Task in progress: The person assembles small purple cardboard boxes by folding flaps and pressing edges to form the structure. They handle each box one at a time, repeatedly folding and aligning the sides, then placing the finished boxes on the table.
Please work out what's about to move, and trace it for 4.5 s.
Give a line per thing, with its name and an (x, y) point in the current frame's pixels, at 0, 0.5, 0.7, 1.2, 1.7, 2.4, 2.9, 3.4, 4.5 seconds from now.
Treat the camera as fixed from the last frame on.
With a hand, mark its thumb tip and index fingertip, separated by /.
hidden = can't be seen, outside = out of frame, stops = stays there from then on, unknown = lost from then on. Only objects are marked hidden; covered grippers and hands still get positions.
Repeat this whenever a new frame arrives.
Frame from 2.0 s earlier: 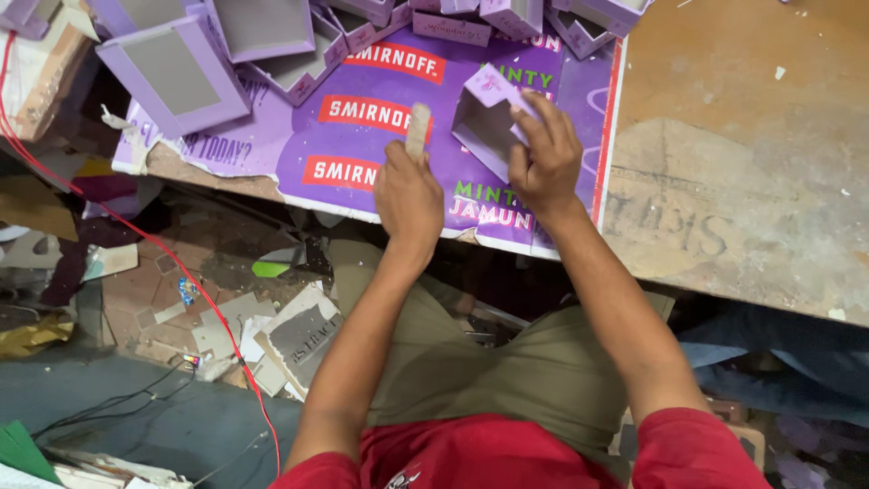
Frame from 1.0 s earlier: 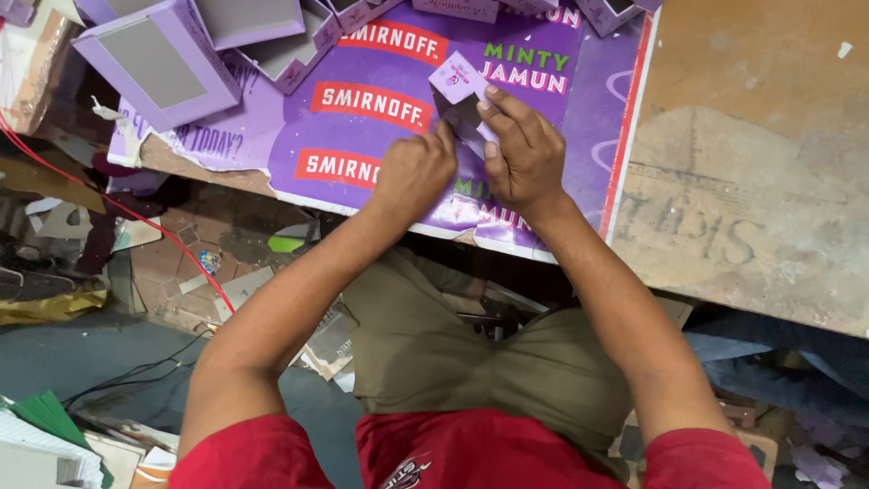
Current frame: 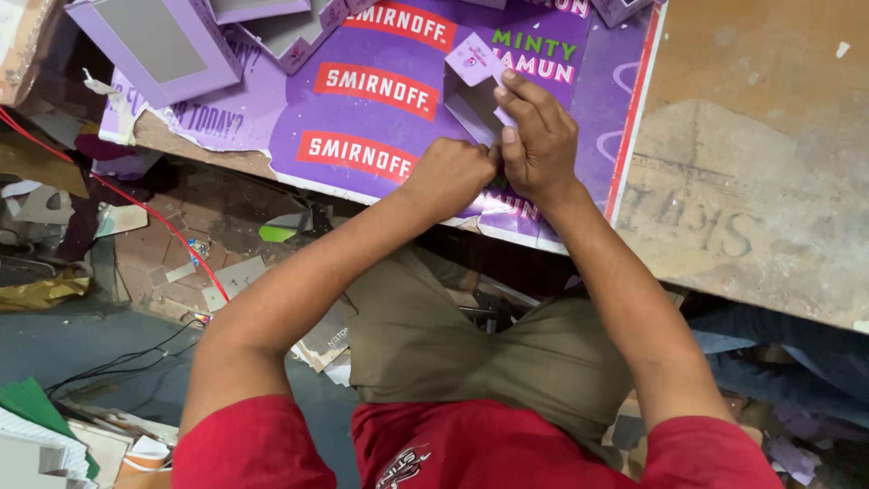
small purple cardboard box: (478, 90) (473, 85) (484, 91) (507, 78) (465, 132) (463, 119) (453, 118) (463, 125) (451, 125)
flat wooden stick: (464, 166) (474, 168) (470, 189) (457, 214) (483, 148) (534, 217) (549, 250) (446, 157) (503, 238)
left hand: (476, 164)/(481, 149) (481, 163)/(482, 148) (476, 175)/(477, 159) (414, 157)/(410, 123) (415, 94)/(421, 58) (461, 144)/(474, 103) (459, 161)/(469, 122) (387, 124)/(384, 84) (464, 218)/(470, 181)
right hand: (504, 121)/(497, 90) (504, 116)/(495, 82) (533, 97)/(529, 56) (487, 151)/(494, 129) (500, 149)/(478, 134) (498, 153)/(478, 139) (490, 156)/(473, 141) (465, 200)/(456, 167) (460, 192)/(502, 99)

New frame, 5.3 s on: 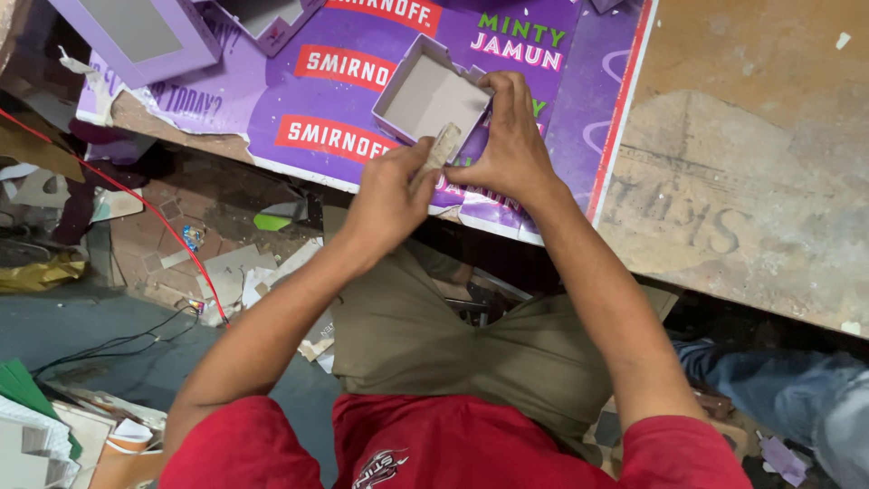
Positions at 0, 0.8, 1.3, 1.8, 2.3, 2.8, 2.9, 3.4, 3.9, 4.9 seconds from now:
small purple cardboard box: (432, 98) (436, 99) (431, 102) (433, 100) (422, 103) (431, 146) (443, 154) (455, 162) outside outside
flat wooden stick: (432, 163) (376, 166) (415, 170) (339, 113) (325, 137) (325, 137) (325, 137) (325, 137) (325, 137) (330, 109)
left hand: (430, 172)/(426, 135) (393, 153)/(390, 134) (417, 177)/(413, 147) (334, 88)/(314, 51) (365, 109)/(361, 72) (386, 137)/(385, 103) (408, 149)/(406, 113) (428, 163)/(414, 108) outside (347, 113)/(322, 124)
right hand: (448, 170)/(484, 80) (443, 169)/(479, 80) (444, 170)/(478, 80) (447, 174)/(479, 84) (430, 171)/(461, 107) (456, 131)/(463, 96) (459, 126)/(461, 108) (458, 124)/(458, 119) (513, 85)/(514, 60) (490, 89)/(478, 79)

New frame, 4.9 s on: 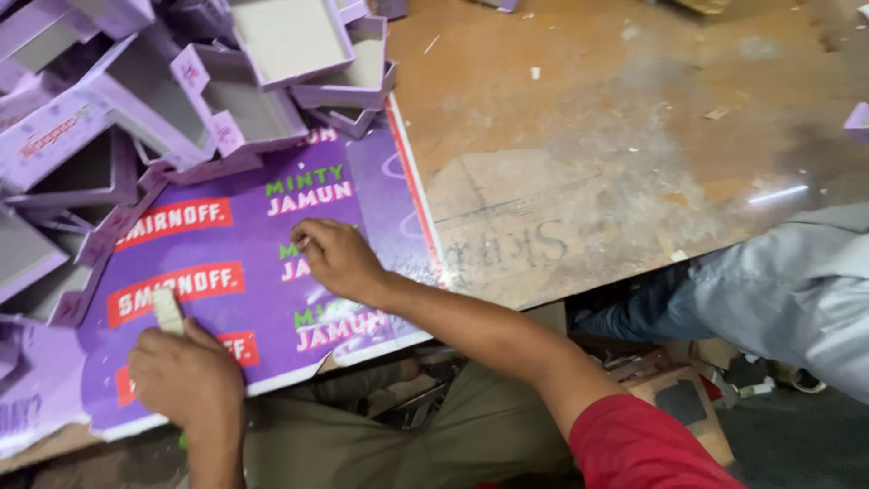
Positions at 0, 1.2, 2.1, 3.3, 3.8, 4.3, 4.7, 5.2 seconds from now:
flat wooden stick: (172, 330) (338, 121) (344, 121) (340, 112) stops
small purple cardboard box: hidden (841, 113) (841, 113) (841, 113) (841, 113) (640, 92) (518, 124) (501, 126)
left hand: (193, 325)/(170, 350) (359, 123)/(349, 126) (367, 123)/(356, 135) (355, 112)/(342, 100) (357, 125)/(343, 105) (350, 131)/(337, 105) (349, 134)/(340, 115) (348, 132)/(342, 124)
right hand: (310, 243)/(296, 240) (373, 111)/(362, 112) (355, 127)/(353, 121) (343, 109)/(342, 105) (360, 112)/(356, 112) (584, 114)/(600, 97) (532, 107)/(544, 76) (518, 115)/(528, 99)

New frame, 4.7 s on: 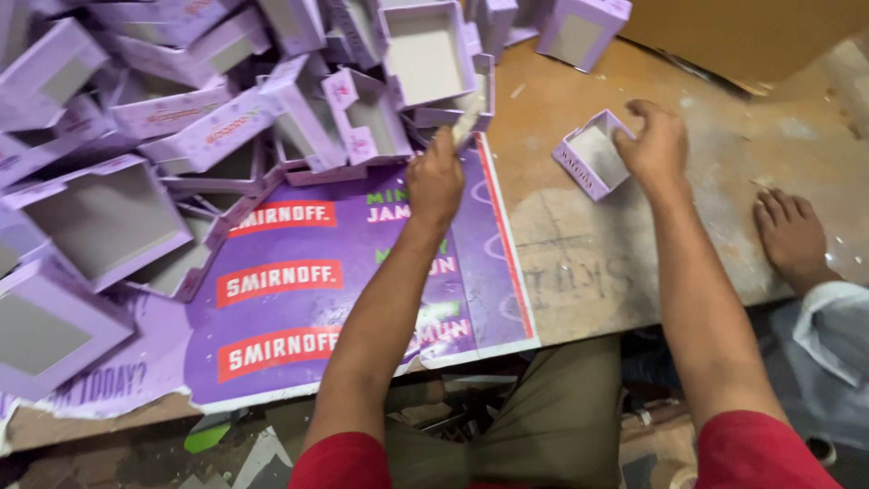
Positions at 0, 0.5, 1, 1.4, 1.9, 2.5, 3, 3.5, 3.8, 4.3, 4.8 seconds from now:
flat wooden stick: (460, 130) (463, 129) (452, 124) (464, 137) (463, 137) (463, 145) (436, 222) (397, 316) (404, 293) (406, 267) (377, 259)
small purple cardboard box: (599, 153) (574, 156) (536, 134) (511, 150) (508, 146) (505, 152) (492, 206) (455, 254) (452, 231) (445, 218) (442, 220)
left hand: (449, 150)/(445, 131) (453, 148)/(449, 139) (450, 142)/(443, 130) (464, 147)/(452, 129) (473, 148)/(455, 127) (455, 163)/(449, 133) (434, 237)/(423, 215) (403, 329)/(390, 304) (401, 307)/(397, 269) (408, 273)/(406, 237) (388, 268)/(389, 232)
right hand: (616, 139)/(629, 112) (595, 147)/(602, 133) (568, 134)/(585, 98) (540, 145)/(556, 120) (525, 146)/(546, 122) (519, 172)/(539, 136) (495, 217)/(505, 180) (457, 262)/(466, 217) (453, 246)/(465, 204) (450, 254)/(452, 204) (449, 248)/(452, 207)

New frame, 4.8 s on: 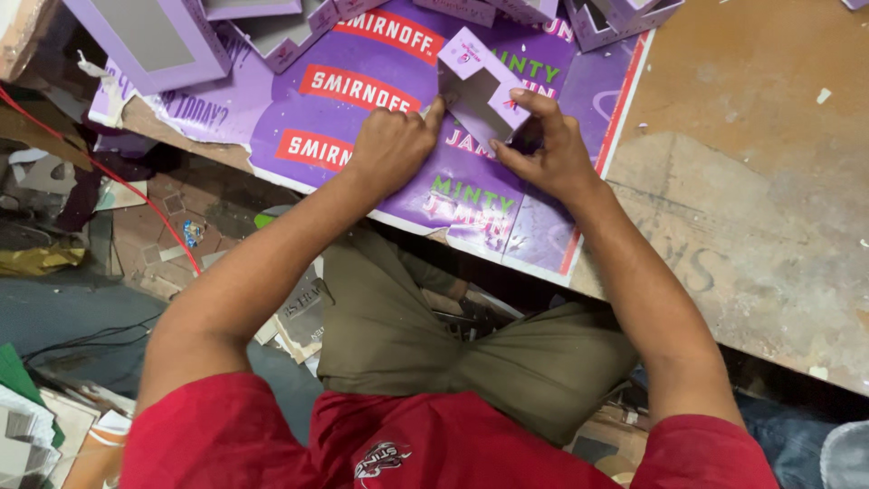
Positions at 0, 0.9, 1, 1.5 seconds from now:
flat wooden stick: (418, 120) (459, 168) (448, 190) (379, 154)
small purple cardboard box: (483, 88) (479, 91) (483, 93) (447, 137)
left hand: (425, 135)/(444, 97) (470, 167)/(481, 150) (473, 178)/(483, 160) (384, 166)/(377, 133)
right hand: (495, 144)/(518, 93) (493, 147)/(519, 93) (500, 142)/(532, 85) (462, 202)/(469, 139)

